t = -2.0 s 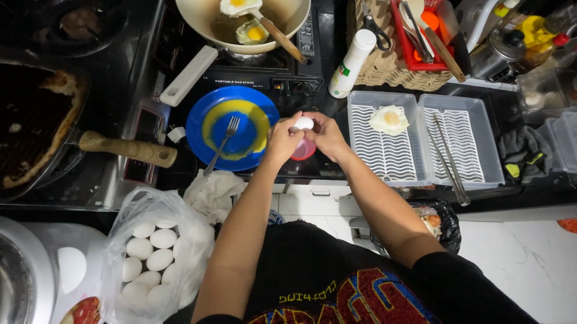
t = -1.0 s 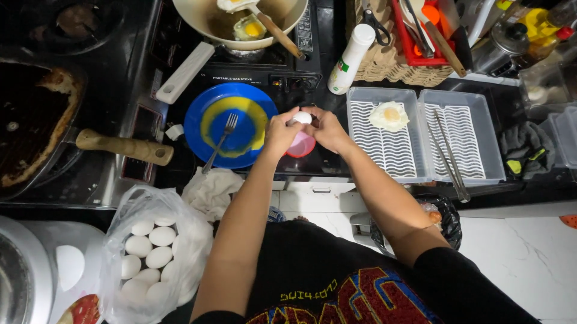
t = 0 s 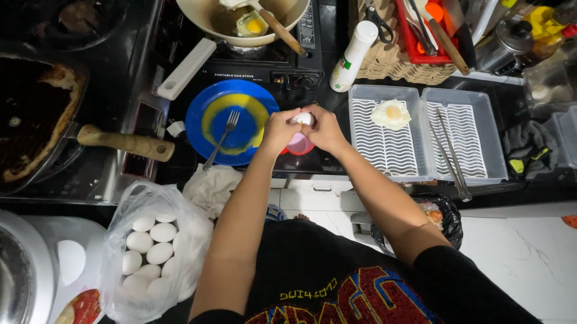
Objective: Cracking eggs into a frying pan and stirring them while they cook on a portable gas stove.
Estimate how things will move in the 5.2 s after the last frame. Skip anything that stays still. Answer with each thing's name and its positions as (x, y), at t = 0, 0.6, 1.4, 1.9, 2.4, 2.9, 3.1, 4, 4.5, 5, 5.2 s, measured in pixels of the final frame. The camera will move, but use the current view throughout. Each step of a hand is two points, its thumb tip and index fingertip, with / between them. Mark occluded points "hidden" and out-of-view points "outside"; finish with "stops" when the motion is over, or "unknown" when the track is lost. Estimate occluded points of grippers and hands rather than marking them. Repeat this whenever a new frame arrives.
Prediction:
white egg / eggshell: (302, 118) (302, 119) (305, 118) (304, 115) (305, 110) (310, 112) (321, 116) hidden hidden hidden hidden
left hand: (300, 125)/(299, 109) (298, 126)/(299, 111) (298, 129)/(305, 115) (295, 127)/(300, 110) (296, 111)/(299, 88) (310, 117)/(308, 100) (305, 122)/(303, 100) (212, 182)/(203, 171) (197, 188)/(198, 190) (198, 181)/(198, 180) (200, 181)/(203, 183)
right hand: (301, 125)/(300, 110) (305, 125)/(302, 110) (320, 122)/(303, 107) (321, 119)/(306, 103) (315, 131)/(311, 109) (313, 124)/(316, 104) (324, 130)/(327, 111) (393, 231)/(389, 229) (233, 191)/(226, 182) (218, 191)/(212, 181) (264, 146)/(263, 134)

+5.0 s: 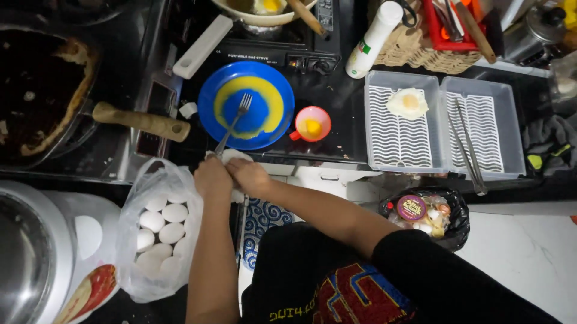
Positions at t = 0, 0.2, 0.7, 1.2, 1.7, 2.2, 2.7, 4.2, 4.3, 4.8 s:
white seasoning bottle with green label: (372, 41) (372, 41) (372, 41) (367, 21) (376, 67) (380, 71) (377, 62) (381, 76) (378, 79) (377, 31)
left hand: (213, 166)/(213, 165) (216, 167)/(218, 169) (222, 166)/(223, 170) (224, 168)/(224, 170) (224, 167)/(224, 170) (222, 168)/(223, 170) (223, 165)/(224, 169) (223, 170)/(223, 172) (224, 169)/(224, 171) (233, 160)/(230, 167)
right hand: (233, 177)/(227, 167) (282, 134)/(282, 121) (349, 32)/(396, 15) (354, 27)/(384, 2) (355, 84)/(334, 74) (361, 86)/(340, 71) (355, 77)/(334, 62) (367, 91)/(346, 69) (362, 95)/(340, 75) (366, 35)/(397, 3)

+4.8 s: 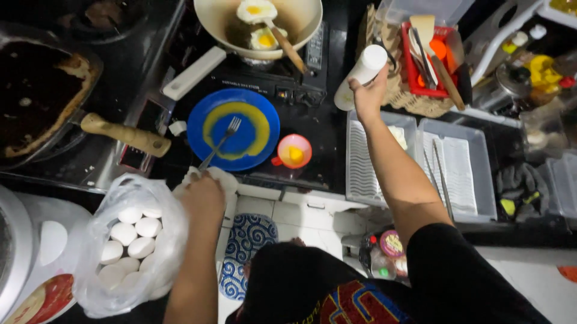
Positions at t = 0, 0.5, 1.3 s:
left hand: (214, 182)/(210, 188) (284, 203)/(281, 187) (300, 270)/(300, 257)
right hand: (350, 79)/(378, 54) (346, 75)/(376, 62) (303, 95)/(313, 101)

